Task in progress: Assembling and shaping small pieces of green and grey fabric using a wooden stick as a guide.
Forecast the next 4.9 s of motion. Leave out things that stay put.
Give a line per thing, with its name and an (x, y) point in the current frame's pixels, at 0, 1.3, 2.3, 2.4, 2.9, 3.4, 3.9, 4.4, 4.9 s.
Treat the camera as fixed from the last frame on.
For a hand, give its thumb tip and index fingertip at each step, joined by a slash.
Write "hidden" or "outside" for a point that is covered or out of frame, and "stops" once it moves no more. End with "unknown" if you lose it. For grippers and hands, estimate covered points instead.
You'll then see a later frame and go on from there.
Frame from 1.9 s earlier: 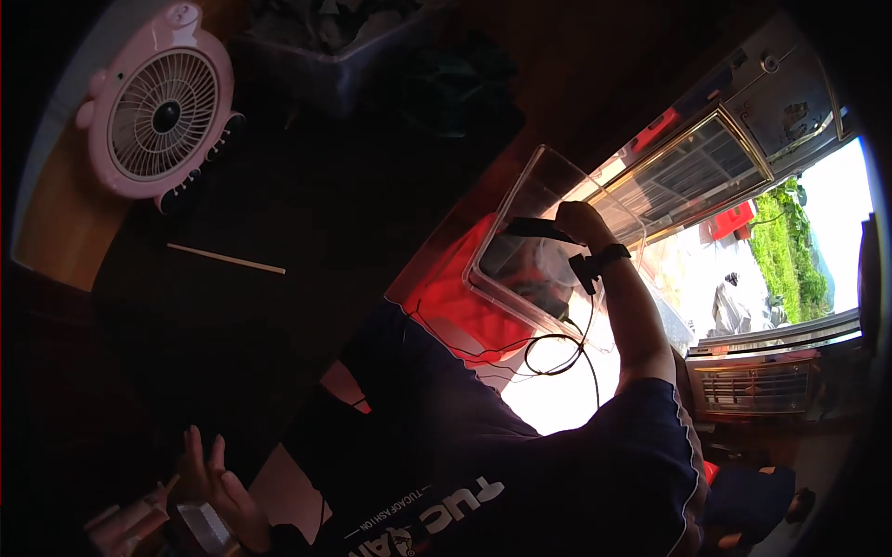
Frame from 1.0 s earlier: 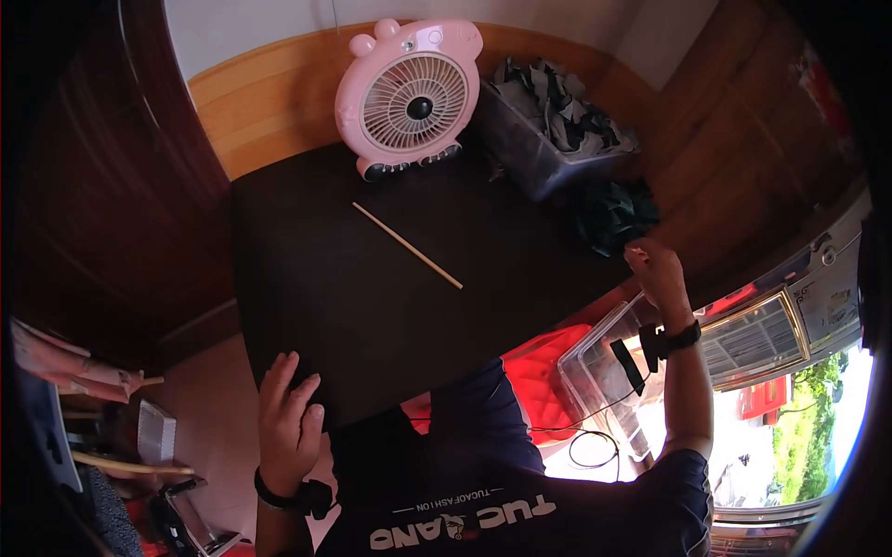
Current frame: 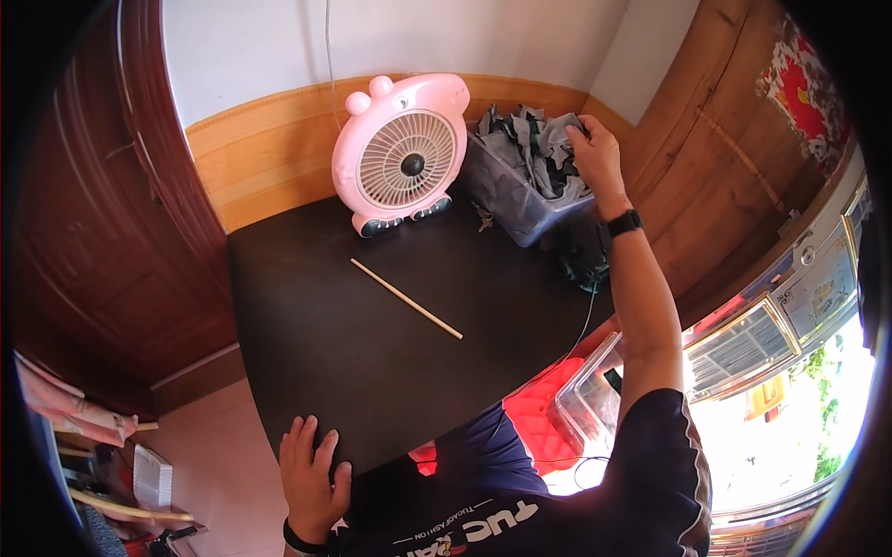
grey and green fabric sleeve: (563, 136) (344, 291) (336, 296) (334, 296) (331, 285) (322, 275) (338, 305) (337, 314) (333, 321)
left hand: (340, 469)/(331, 439) (306, 289)/(309, 287) (326, 296)/(326, 299) (323, 296)/(323, 299) (331, 300)/(333, 298) (332, 310)/(335, 310) (323, 295)/(335, 276) (323, 304)/(336, 285) (321, 310)/(330, 305)
right hand: (571, 130)/(575, 121) (341, 298)/(348, 294) (345, 299)/(335, 295) (344, 300)/(332, 296) (347, 290)/(330, 272) (341, 317)/(314, 285) (344, 300)/(334, 301) (339, 322)/(331, 310) (337, 323)/(329, 317)

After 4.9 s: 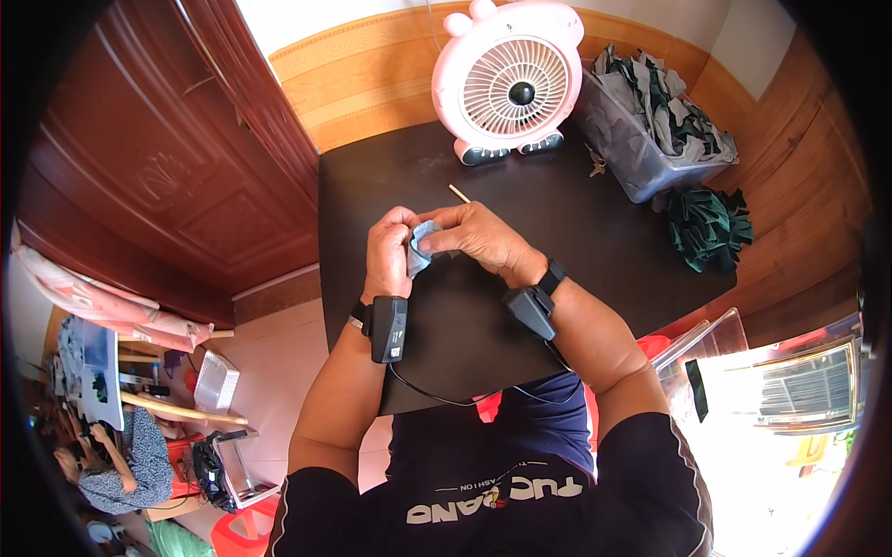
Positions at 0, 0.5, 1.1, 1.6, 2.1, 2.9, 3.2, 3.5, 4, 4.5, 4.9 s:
grey and green fabric sleeve: (420, 246) (428, 232) (430, 230) (441, 226) (432, 237) (436, 228) (425, 232) (420, 241) (405, 245) stops
left hand: (409, 234)/(419, 230) (415, 231)/(420, 226) (423, 231)/(423, 222) (438, 226)/(434, 227) (421, 220)/(422, 224) (429, 223)/(428, 213) (418, 231)/(422, 215) (412, 233)/(421, 223) (398, 227)/(401, 228) (387, 225)/(390, 223) (391, 223)/(397, 223)
right hand: (422, 249)/(416, 243) (434, 220)/(438, 217) (434, 233)/(433, 223) (446, 209)/(453, 199) (432, 232)/(436, 220) (444, 217)/(435, 197) (428, 226)/(423, 213) (430, 218)/(426, 215) (409, 237)/(404, 227) (430, 212)/(437, 200) (411, 223)/(409, 210)

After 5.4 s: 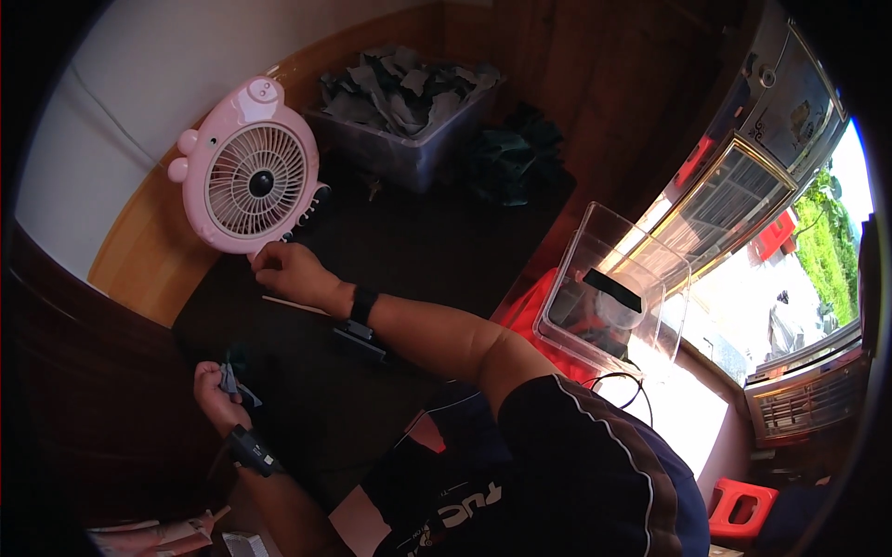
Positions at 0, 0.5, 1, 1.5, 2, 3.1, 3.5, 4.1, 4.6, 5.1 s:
grey and green fabric sleeve: (233, 376) (248, 373) (256, 362) (248, 365) (245, 375) (253, 363) (254, 366) (252, 370) (254, 365) (256, 382)
tied bundle of green velvet pieces: (514, 159) (514, 159) (514, 159) (514, 159) (514, 159) (514, 152) (513, 148) (569, 159) (564, 161) (518, 249)
left hand: (216, 372)/(221, 373) (231, 364)/(236, 365) (259, 356)/(261, 366) (242, 359)/(245, 367) (237, 363)/(225, 362) (244, 354)/(237, 353) (247, 351)/(249, 363) (242, 354)/(233, 352) (241, 351)/(231, 350) (238, 358)/(241, 357)
right hand: (254, 288)/(252, 273) (252, 344)/(247, 337) (243, 332)/(246, 326) (400, 145)/(403, 137) (521, 148)/(522, 147) (512, 124)/(516, 139) (528, 145)/(519, 140) (592, 200)/(579, 187) (589, 177)/(577, 166) (562, 277)/(546, 261)

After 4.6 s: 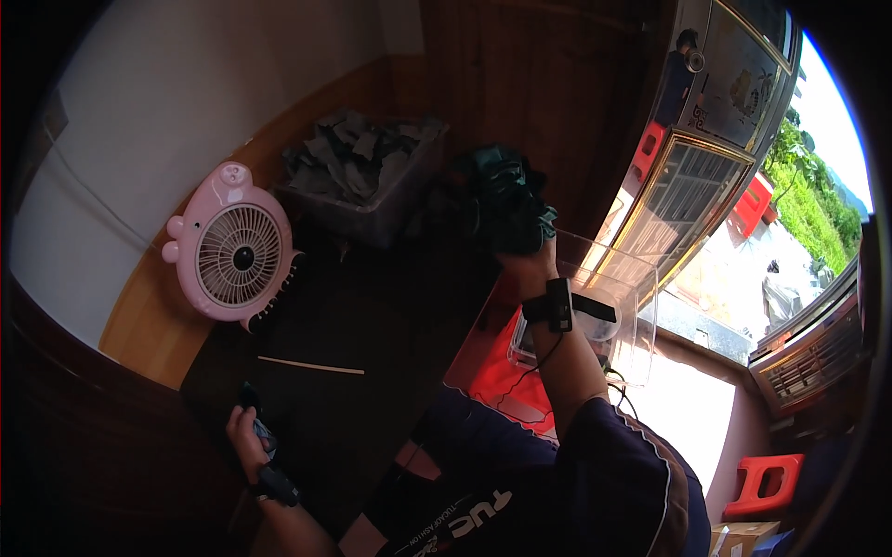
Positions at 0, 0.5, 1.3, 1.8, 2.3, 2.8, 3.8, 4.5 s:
tied bundle of green velvet pieces: (502, 202) (475, 288) (427, 355) (421, 389) (420, 399) (407, 412) (359, 398) (338, 426)
left hand: (245, 409)/(236, 409) (243, 415)/(246, 415) (476, 456)/(489, 422) (402, 391)/(383, 343) (422, 412)/(412, 388) (359, 392)/(364, 381) (330, 443)/(348, 394) (280, 437)/(299, 398)
right hand: (533, 208)/(518, 202) (522, 307)/(504, 296) (489, 370)/(468, 368) (471, 402)/(450, 403) unknown

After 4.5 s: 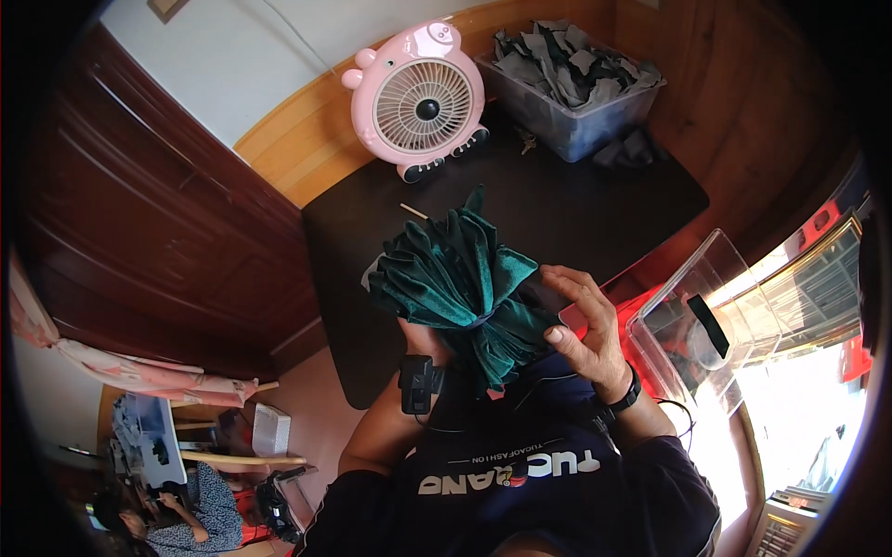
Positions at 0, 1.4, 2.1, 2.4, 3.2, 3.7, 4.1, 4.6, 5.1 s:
grey and green fabric sleeve: (371, 274) (371, 274) (371, 274) (371, 274) (371, 274) (400, 257) (411, 232) (370, 246) (395, 237)
tied bundle of green velvet pieces: (463, 292) (543, 288) (697, 166) (661, 148) stops
left hand: (394, 279)/(433, 252) (498, 308)/(516, 253) (439, 277)/(459, 272) (423, 293)/(441, 287) (361, 323)/(382, 311) (366, 265)/(367, 254) (402, 239)/(403, 233) (353, 243)/(360, 235) (341, 239)/(341, 236)
right hand: (541, 342)/(550, 277) (517, 354)/(515, 310) (714, 157)/(702, 149) (670, 157)/(666, 146) (625, 226)/(638, 208) (443, 245)/(431, 228) (414, 233)/(407, 226) (420, 193)/(416, 185) (405, 222)/(406, 228)

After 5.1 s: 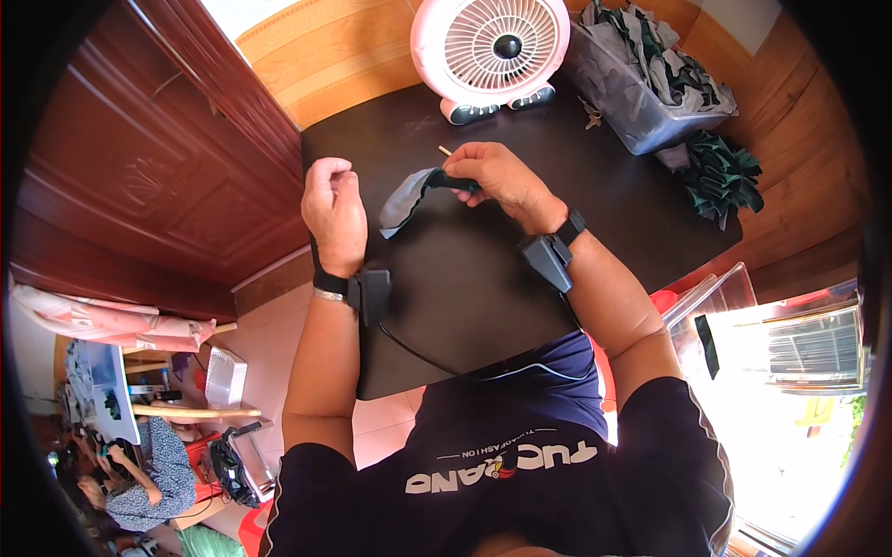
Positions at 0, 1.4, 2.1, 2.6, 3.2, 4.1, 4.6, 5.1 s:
grey and green fabric sleeve: (425, 187) (402, 198) (408, 186) (409, 194) (357, 181) (389, 211) (409, 230) (360, 177)
left hand: (357, 176)/(358, 173) (388, 194)/(396, 185) (403, 183)/(407, 182) (396, 185)/(406, 180) (327, 169)/(341, 154) (338, 181)/(341, 161) (393, 215)/(400, 213) (345, 174)/(364, 178)
right hand: (445, 171)/(442, 178) (420, 204)/(419, 191) (436, 180)/(429, 173) (434, 184)/(428, 180) (387, 179)/(385, 167) (375, 178)/(378, 175) (389, 196)/(380, 183) (409, 166)/(408, 151)

